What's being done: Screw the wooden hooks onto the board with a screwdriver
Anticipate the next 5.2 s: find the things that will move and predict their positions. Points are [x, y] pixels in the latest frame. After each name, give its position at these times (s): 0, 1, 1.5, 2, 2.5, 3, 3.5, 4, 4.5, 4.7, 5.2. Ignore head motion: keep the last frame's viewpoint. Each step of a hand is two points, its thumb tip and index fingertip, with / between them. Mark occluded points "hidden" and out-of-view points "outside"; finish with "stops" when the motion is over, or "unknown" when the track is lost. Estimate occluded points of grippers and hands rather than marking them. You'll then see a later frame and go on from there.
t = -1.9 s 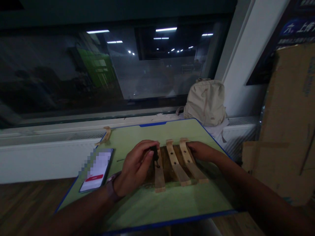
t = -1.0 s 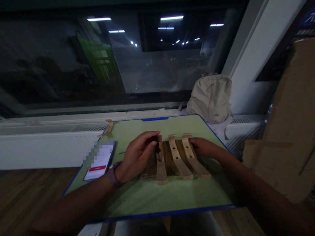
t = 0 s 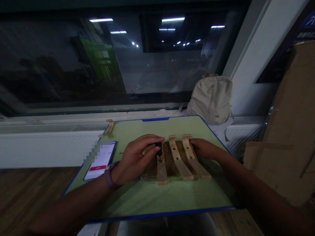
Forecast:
left hand: [158, 149]/[165, 142] [157, 146]/[158, 138] [156, 145]/[160, 139] [153, 141]/[153, 133] [156, 146]/[159, 136] [153, 145]/[157, 135] [155, 145]/[159, 136] [154, 145]/[158, 135] [155, 144]/[158, 136] [158, 147]/[157, 139] [159, 148]/[157, 137]

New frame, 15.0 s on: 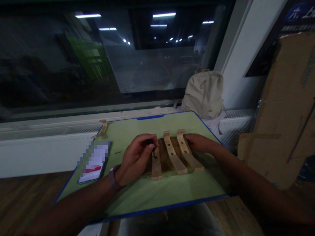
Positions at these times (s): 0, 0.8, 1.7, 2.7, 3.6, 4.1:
black-handled screwdriver: [152, 146] [132, 137] [131, 150] stops
curved wooden hook: [102, 128] [102, 128] [102, 128] [102, 125] [140, 149] [142, 157]
left hand: [152, 145]/[155, 136] [133, 138]/[135, 127] [127, 137]/[125, 133] [107, 128]/[103, 123] [139, 166]/[143, 160] [147, 162]/[149, 158]

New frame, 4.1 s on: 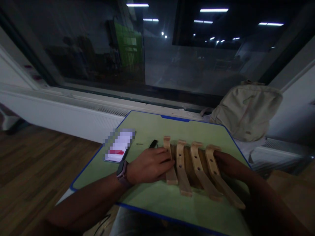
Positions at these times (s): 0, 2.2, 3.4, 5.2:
curved wooden hook: [169, 161] [165, 160] [171, 171] [171, 175]
left hand: [173, 169]/[173, 164] [166, 161]/[168, 160] [171, 166]/[172, 166] [171, 168]/[169, 171]

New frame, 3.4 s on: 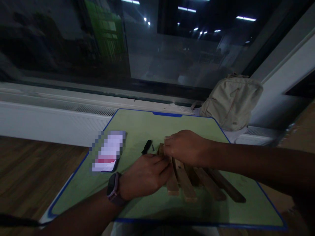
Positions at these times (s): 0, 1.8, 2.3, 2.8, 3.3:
curved wooden hook: [172, 176] [172, 181] [173, 181] [169, 168] [169, 163]
left hand: [171, 171]/[171, 169] [171, 173]/[168, 175] [171, 174]/[168, 175] [169, 174]/[170, 175] [168, 179]/[174, 174]

